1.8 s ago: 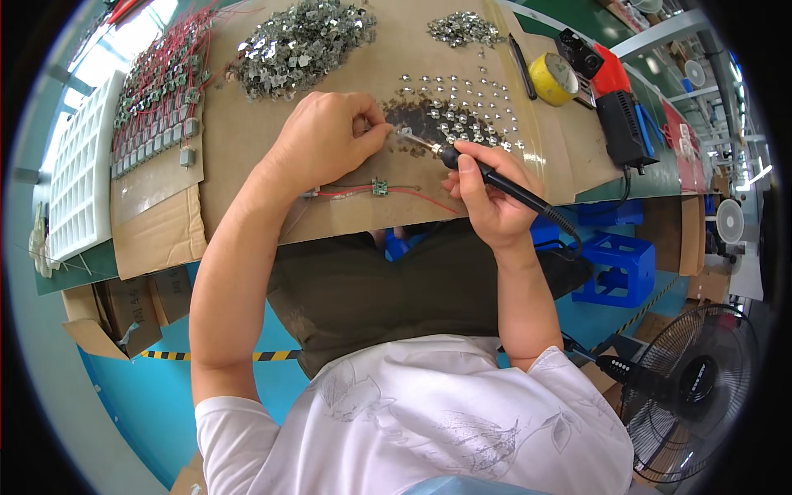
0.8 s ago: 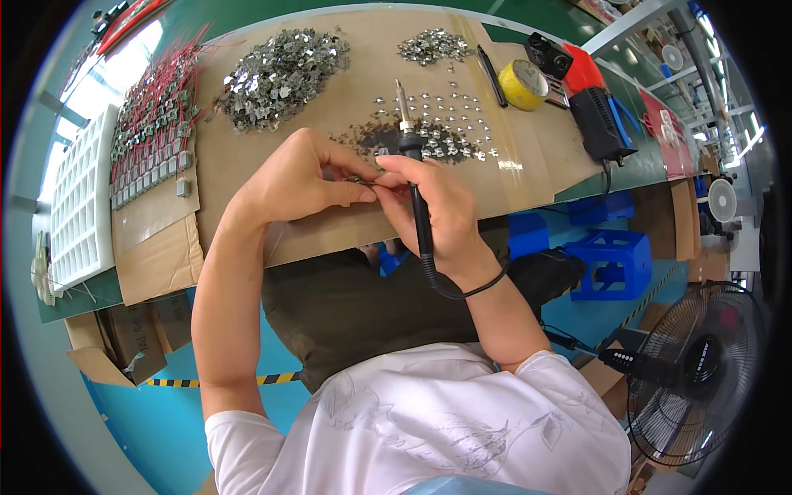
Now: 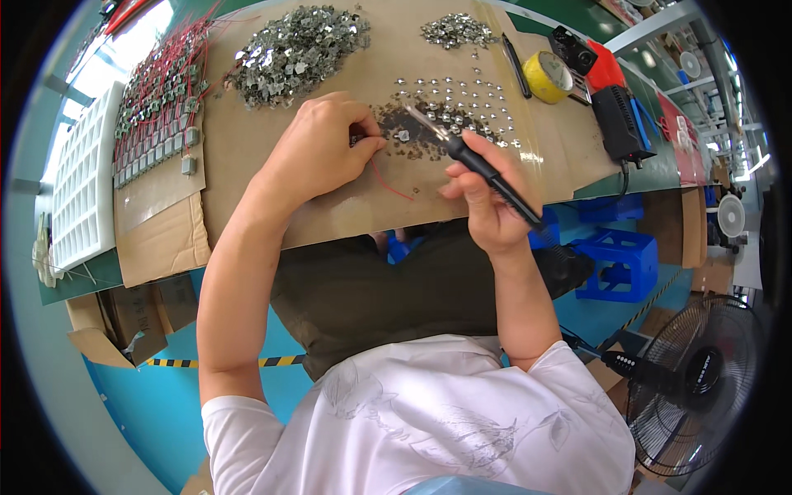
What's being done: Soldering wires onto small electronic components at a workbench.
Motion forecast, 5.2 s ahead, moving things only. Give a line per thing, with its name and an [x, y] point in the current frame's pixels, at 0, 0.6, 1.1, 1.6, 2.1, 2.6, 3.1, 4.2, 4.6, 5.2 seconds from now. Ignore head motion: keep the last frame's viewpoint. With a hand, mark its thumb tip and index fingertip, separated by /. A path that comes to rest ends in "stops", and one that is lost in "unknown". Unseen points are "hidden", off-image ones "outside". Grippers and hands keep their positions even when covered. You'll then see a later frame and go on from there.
black soldering iron: [480, 166] [476, 171] [477, 171] [477, 170] [497, 146] [467, 150] [457, 150] [442, 144] [482, 157] [499, 172]
small motor with red wires and circuit board: [375, 167] [380, 159] [383, 160] [384, 158] [386, 163] [388, 163] [387, 163] [322, 159] [350, 128] [312, 136]
small square metal contact: [402, 135] [402, 135] [402, 135] [402, 135] [402, 135] [402, 135] [402, 135] [362, 112] [353, 108] [337, 101]
left hand: [375, 143]/[368, 135] [380, 134]/[371, 128] [379, 134]/[370, 129] [378, 135]/[370, 130] [378, 137]/[371, 135] [378, 137]/[371, 135] [377, 137]/[371, 135] [340, 119]/[333, 116] [346, 93]/[328, 84] [390, 142]/[382, 144]
right hand: [455, 170]/[462, 140] [454, 162]/[454, 150] [454, 161]/[454, 150] [453, 161]/[453, 149] [470, 139]/[474, 117] [451, 142]/[445, 123] [440, 147]/[435, 124] [424, 141]/[418, 120] [462, 149]/[468, 113] [480, 160]/[477, 149]

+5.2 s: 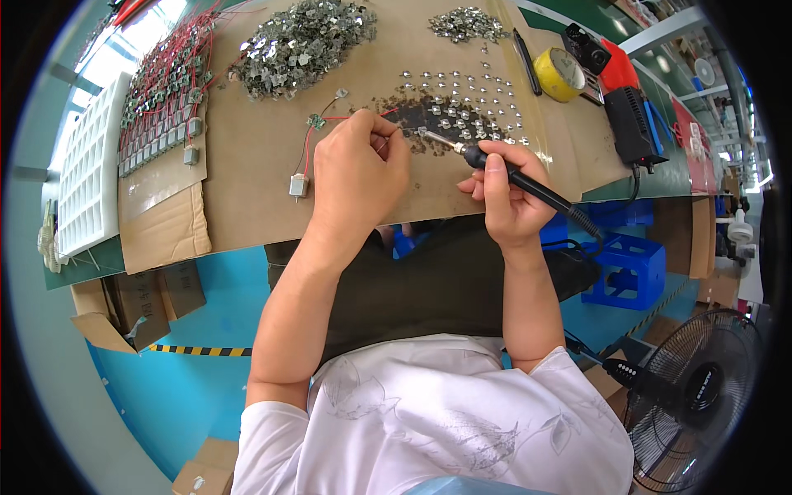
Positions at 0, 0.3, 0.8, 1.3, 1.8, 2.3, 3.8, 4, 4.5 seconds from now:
black soldering iron: [505, 170] [501, 168] [498, 168] [496, 168] [497, 169] [501, 169] [502, 167] [502, 167] [481, 149]
small motor with red wires and circuit board: [313, 129] [313, 129] [313, 129] [313, 129] [313, 129] [313, 129] [294, 178] [295, 177] [306, 159]
thin solder wire: [406, 132] [405, 131] [406, 133] [405, 133] [406, 132] [394, 110] hidden hidden hidden
left hand: [394, 136]/[386, 137] [396, 138]/[388, 137] [396, 139]/[389, 142] [396, 139]/[390, 141] [397, 139]/[393, 138] [389, 122]/[379, 123] [377, 115]/[369, 109] [374, 111]/[364, 106] [382, 130]/[375, 126]
right hand: [485, 157]/[483, 146] [483, 156]/[478, 145] [478, 155]/[475, 145] [479, 155]/[475, 145] [476, 155]/[473, 145] [480, 155]/[477, 145] [484, 155]/[480, 144] [482, 153]/[478, 143] [461, 146]/[462, 121]

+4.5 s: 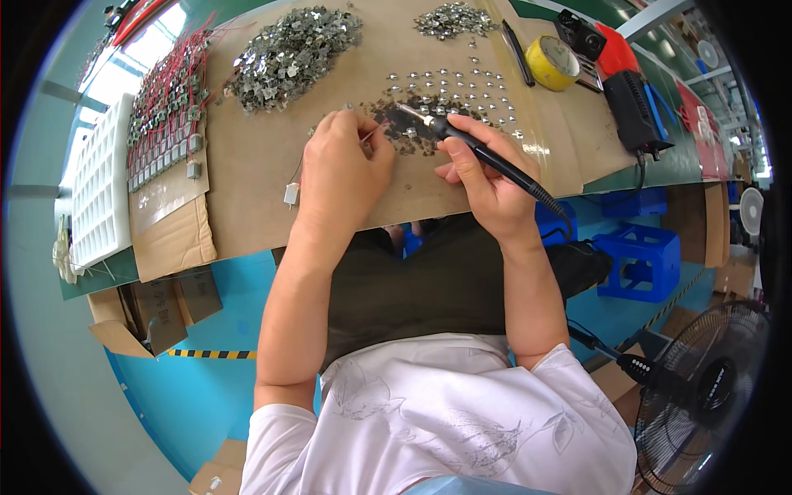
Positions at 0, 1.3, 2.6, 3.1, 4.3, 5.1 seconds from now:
black soldering iron: [473, 145] [489, 164] [556, 123] [485, 52] [400, 36] [469, 111]
small motor with red wires and circuit board: [299, 167] [310, 154] [310, 153] [315, 150] [319, 147] [286, 193]
left hand: [375, 133]/[367, 129] [390, 137]/[384, 133] [388, 136]/[385, 133] [396, 137]/[393, 136] [401, 134]/[399, 136] [387, 134]/[374, 120]
right hand: [451, 143]/[452, 118] [467, 151]/[465, 143] [531, 102]/[538, 83] [451, 40]/[435, 23] [377, 46]/[362, 23] [446, 112]/[444, 85]

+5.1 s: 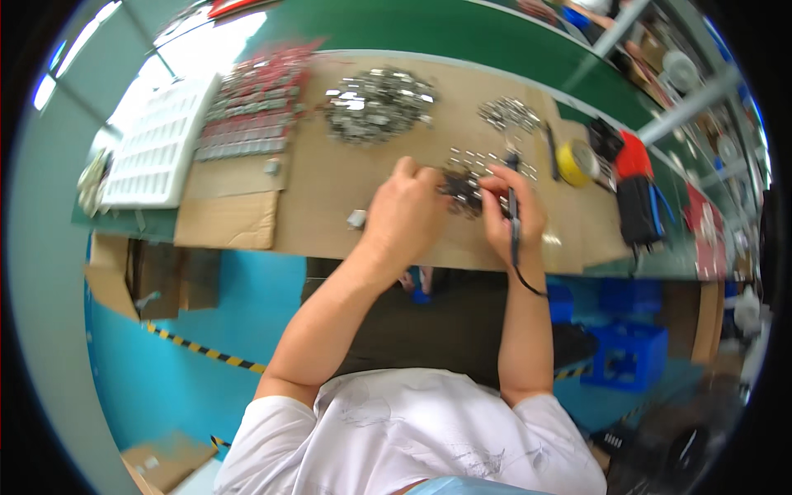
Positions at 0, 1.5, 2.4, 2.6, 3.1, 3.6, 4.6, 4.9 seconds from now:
black soldering iron: [512, 196] [503, 203] [495, 202] [465, 203] [465, 195] [480, 206] stops
small motor with red wires and circuit board: [272, 166] [272, 166] [259, 139] [282, 152] [351, 194] [425, 241] [438, 230] [438, 230]
thin solder wire: hidden hidden hidden hidden hidden hidden [413, 171] [431, 144]
left hand: [446, 197]/[439, 183] [175, 66]/[174, 91] [256, 139]/[249, 135] [245, 151]/[236, 149] [200, 95]/[199, 91] [387, 220]/[390, 210] [403, 171]/[399, 171] [425, 153]/[419, 158]
right hand: [494, 192]/[500, 170] [489, 206]/[484, 190] [484, 201]/[478, 173] [455, 206]/[459, 180] [457, 207]/[453, 183] [470, 205]/[469, 183] [463, 204]/[459, 182] [464, 203]/[460, 179]

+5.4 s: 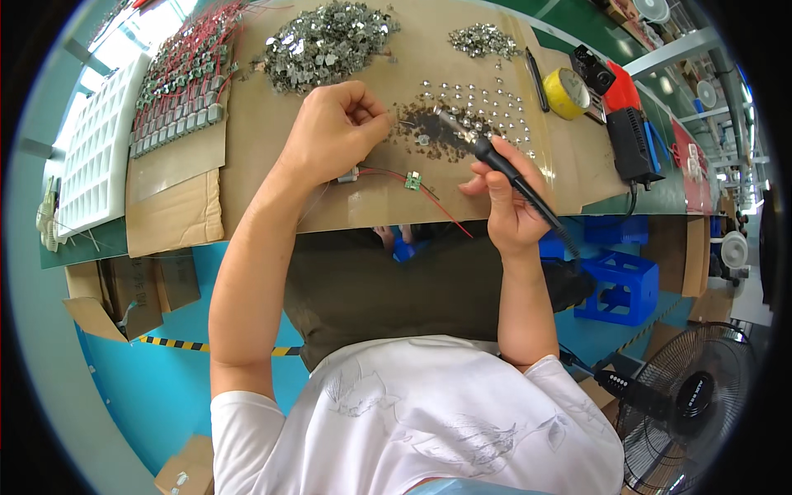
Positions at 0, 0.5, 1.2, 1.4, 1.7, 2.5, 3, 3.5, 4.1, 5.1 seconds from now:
black soldering iron: [505, 168] [498, 180] [495, 179] [494, 178] [493, 178] [494, 177] [462, 190] [422, 175] [480, 164] [491, 176]
small motor with red wires and circuit board: [401, 177] [401, 177] [401, 177] [401, 177] [401, 177] [401, 177] [414, 182] [382, 162] [416, 161] [407, 165]
thin solder wire: [403, 121] [404, 135] [406, 135] [405, 136] [407, 136] [410, 137] hidden hidden hidden hidden
left hand: [385, 117]/[375, 121] [389, 132]/[380, 133] [393, 133]/[381, 132] [393, 133]/[382, 133] [395, 134]/[383, 133] [398, 132]/[388, 129] [370, 136]/[361, 135] [330, 152]/[349, 134] [408, 161]/[418, 149] [394, 137]/[385, 134]
right hand: [487, 167]/[493, 140] [477, 171]/[477, 157] [476, 167]/[474, 155] [475, 167]/[473, 153] [473, 167]/[473, 153] [477, 166]/[477, 153] [439, 192]/[443, 167] [414, 172]/[406, 148] [447, 160]/[455, 137] [471, 166]/[471, 154]

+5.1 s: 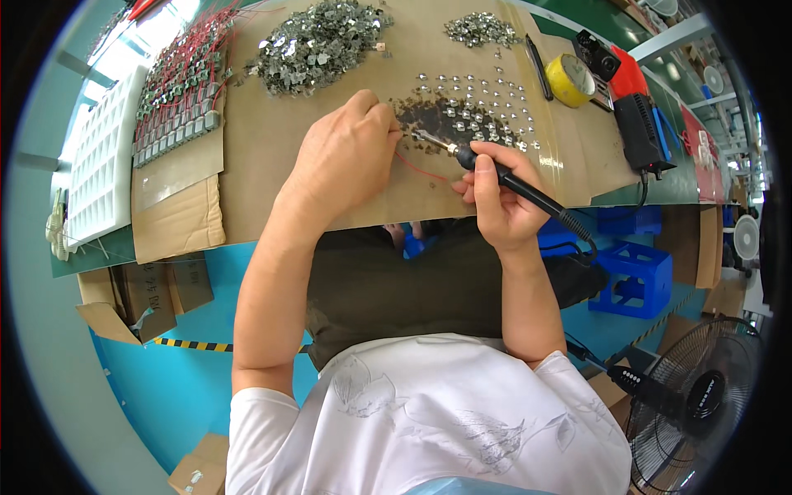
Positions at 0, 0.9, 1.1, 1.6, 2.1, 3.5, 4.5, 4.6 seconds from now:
black soldering iron: [495, 171] [494, 172] [494, 173] [491, 172] [502, 135] [473, 145] [532, 161] [534, 171]
small motor with red wires and circuit board: [406, 163] [411, 160] [410, 160] [409, 159] [410, 162] [412, 162] [315, 140] [315, 140]
left hand: [394, 134]/[384, 131] [397, 132]/[390, 130] [397, 133]/[390, 131] [397, 133]/[390, 131] [396, 135]/[390, 132] [396, 135]/[390, 131] [412, 126]/[404, 128] [414, 132]/[409, 133]
right hand: [474, 161]/[474, 149] [472, 157]/[473, 148] [472, 159]/[472, 148] [472, 159]/[471, 148] [482, 119]/[484, 100] [457, 142]/[450, 122] [500, 156]/[513, 126] [512, 163]/[517, 140]

